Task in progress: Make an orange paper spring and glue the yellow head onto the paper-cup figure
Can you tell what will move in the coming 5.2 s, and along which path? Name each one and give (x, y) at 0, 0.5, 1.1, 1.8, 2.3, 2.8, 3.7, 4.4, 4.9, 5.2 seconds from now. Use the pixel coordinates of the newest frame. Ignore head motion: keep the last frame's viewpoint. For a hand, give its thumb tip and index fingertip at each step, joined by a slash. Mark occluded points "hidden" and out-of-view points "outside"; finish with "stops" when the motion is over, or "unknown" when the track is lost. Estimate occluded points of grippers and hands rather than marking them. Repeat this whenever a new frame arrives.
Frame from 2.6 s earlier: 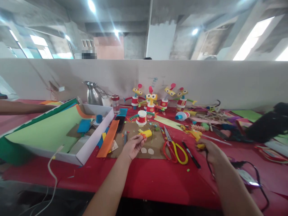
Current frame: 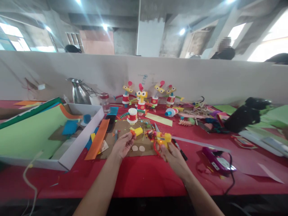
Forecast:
yellow hot glue gun: (162, 139) (190, 137) (193, 140) stops
orange paper spring: (133, 133) (135, 135) (137, 136) (139, 137) (137, 134) (139, 135) stops
left hand: (133, 133)/(133, 133) (136, 135)/(134, 135) (139, 137)/(136, 135) (141, 139)/(139, 136) (138, 136)/(136, 133) (140, 138)/(137, 135) stops
right hand: (163, 144)/(161, 149) (190, 135)/(193, 137) (138, 138)/(139, 137) (140, 139)/(140, 137) (140, 137)/(140, 133) (140, 137)/(140, 135) stops

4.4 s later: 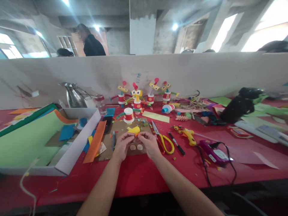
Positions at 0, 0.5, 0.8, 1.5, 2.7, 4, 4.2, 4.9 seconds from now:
yellow hot glue gun: (189, 134) (189, 134) (189, 134) (189, 134) (189, 134) (189, 134) (189, 134) (180, 135)
left hand: (135, 136)/(134, 136) (137, 137)/(135, 138) (137, 137)/(134, 137) (136, 137)/(133, 136) (133, 135)/(132, 134) (134, 136)/(133, 133) (132, 135)/(131, 132) (129, 136)/(130, 131)
right hand: (137, 136)/(138, 136) (136, 137)/(138, 137) (137, 136)/(136, 136) (136, 137)/(136, 136) (138, 136)/(137, 136) (137, 138)/(134, 132) (155, 129)/(150, 128) (186, 131)/(187, 133)

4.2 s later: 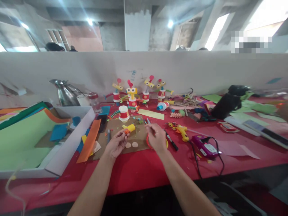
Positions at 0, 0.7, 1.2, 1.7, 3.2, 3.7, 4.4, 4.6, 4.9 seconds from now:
yellow hot glue gun: (181, 130) (173, 132) (174, 130) (157, 136) (144, 144) (145, 144) (180, 125) (181, 126) (176, 129)
left hand: (127, 133)/(126, 129) (124, 133)/(124, 129) (123, 133)/(122, 128) (125, 133)/(123, 129) (124, 134)/(123, 129) (125, 133)/(123, 129) (126, 130)/(127, 128) (123, 129)/(124, 128) (122, 138)/(123, 137)
right hand: (149, 126)/(145, 125) (179, 127)/(181, 130) (174, 133)/(176, 136) (153, 140)/(148, 139) (140, 151)/(137, 149) (141, 151)/(138, 148) (176, 126)/(178, 130) (178, 128)/(180, 130) (177, 129)/(178, 127)

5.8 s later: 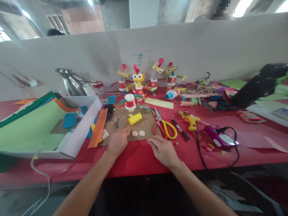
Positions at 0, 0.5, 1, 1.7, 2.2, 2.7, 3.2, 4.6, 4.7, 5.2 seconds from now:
orange paper spring: hidden hidden (128, 129) (126, 129) (125, 124) (133, 116) (135, 121) (137, 119) (138, 119) (134, 118)
left hand: (127, 133)/(130, 132) (128, 134)/(130, 133) (122, 131)/(128, 125) (126, 130)/(127, 129) (125, 127)/(126, 125) (134, 118)/(136, 112) (135, 121)/(135, 119) (135, 120)/(135, 118) (136, 120)/(135, 119) (133, 119)/(133, 116)
right hand: (150, 141)/(147, 142) (153, 140)/(151, 143) (155, 137)/(154, 142) (151, 139)/(150, 141) (154, 137)/(150, 137) (147, 112)/(145, 114) (137, 119)/(134, 116) (137, 122)/(134, 117) (138, 122)/(134, 117) (141, 117)/(140, 115)

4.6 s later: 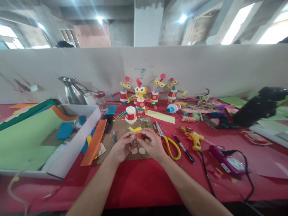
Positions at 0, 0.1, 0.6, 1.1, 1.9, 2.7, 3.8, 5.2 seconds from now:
orange paper spring: (139, 136) (139, 136) (135, 133) (134, 134) (131, 133) (138, 135) (134, 133) (136, 137)
right hand: (139, 139)/(135, 133) (140, 139)/(135, 133) (143, 134)/(141, 131) (143, 133)/(141, 130) (145, 130)/(140, 134) (141, 134)/(139, 130) (145, 132)/(142, 131) (137, 139)/(136, 135)

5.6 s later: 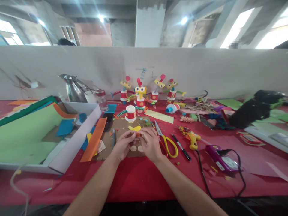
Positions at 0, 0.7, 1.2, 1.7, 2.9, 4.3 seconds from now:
right hand: (140, 135)/(136, 133) (135, 139)/(134, 131) (139, 137)/(134, 136) (137, 139)/(133, 134) (144, 116)/(142, 117) (133, 107)/(132, 108)

